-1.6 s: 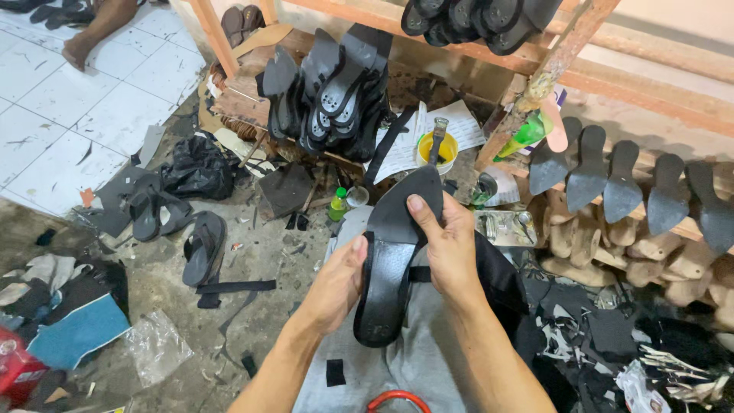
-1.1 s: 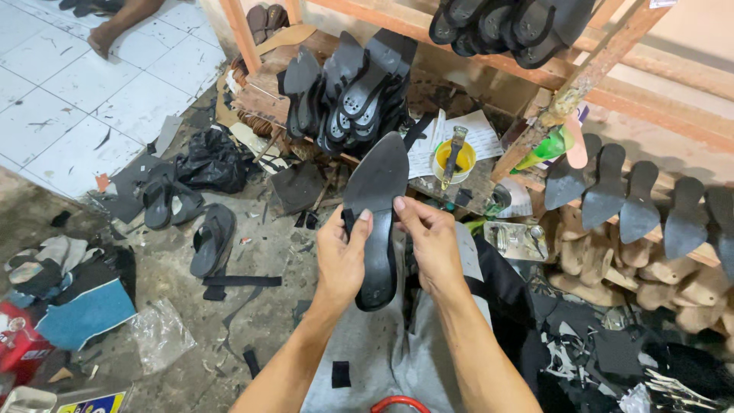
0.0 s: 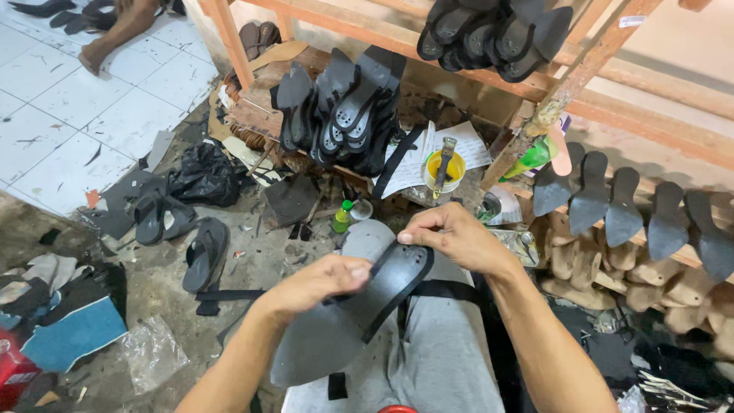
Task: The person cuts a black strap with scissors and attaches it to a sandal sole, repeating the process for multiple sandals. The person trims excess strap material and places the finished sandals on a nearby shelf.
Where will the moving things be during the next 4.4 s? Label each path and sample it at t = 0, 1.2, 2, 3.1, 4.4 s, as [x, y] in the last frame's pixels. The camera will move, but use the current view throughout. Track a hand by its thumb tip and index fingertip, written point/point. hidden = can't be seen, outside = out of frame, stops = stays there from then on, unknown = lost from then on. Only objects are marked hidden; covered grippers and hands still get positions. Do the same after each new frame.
black pointed sandal sole with strap edging: [356, 310] [370, 255] [376, 243] [341, 221] [379, 253]
left hand: [365, 276]/[379, 284] [367, 233]/[365, 234] [347, 216]/[351, 190] [320, 214]/[292, 184] [365, 230]/[377, 235]
right hand: [409, 240]/[414, 247] [387, 259]/[382, 246] [415, 235]/[388, 239] [392, 282]/[380, 296] [392, 237]/[384, 243]

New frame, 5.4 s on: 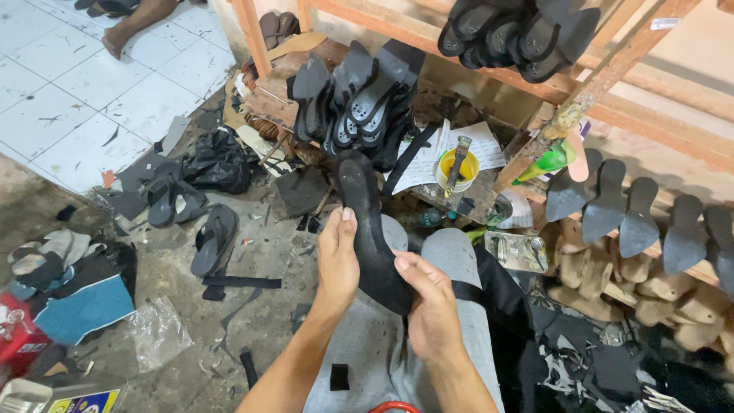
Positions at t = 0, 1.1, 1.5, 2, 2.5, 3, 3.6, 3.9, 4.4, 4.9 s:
black pointed sandal sole with strap edging: [370, 237] [378, 249] [375, 236] [373, 251] [388, 246] [374, 243] [472, 97] [501, 15] outside outside
left hand: [344, 213]/[359, 223] [377, 245]/[371, 228] [366, 215]/[337, 164] [351, 218]/[352, 201] [354, 223]/[367, 223] [353, 210]/[373, 195] [396, 263]/[393, 236] [396, 262]/[393, 238] [418, 290]/[421, 261] [431, 331]/[435, 323]
right hand: [402, 265]/[387, 259] [438, 223]/[416, 225] [425, 244]/[411, 240] [397, 265]/[395, 261] [409, 241]/[406, 245] [391, 287]/[384, 258] [467, 172]/[517, 115] [498, 78]/[558, 15] [457, 139]/[463, 107] [457, 328]/[451, 316]

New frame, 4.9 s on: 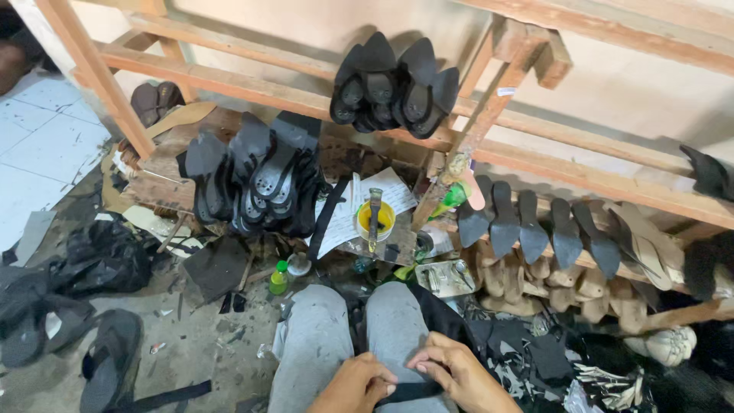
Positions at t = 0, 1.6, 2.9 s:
dark gray pointed sandal sole: [709, 174] outside [276, 333]
black curved sandal sole: [708, 170] outside [570, 144]
left hand: [392, 387]/[394, 375] [286, 321]/[285, 314] [266, 321]/[264, 299]
right hand: [416, 377]/[407, 365] outside [600, 161]/[593, 152]

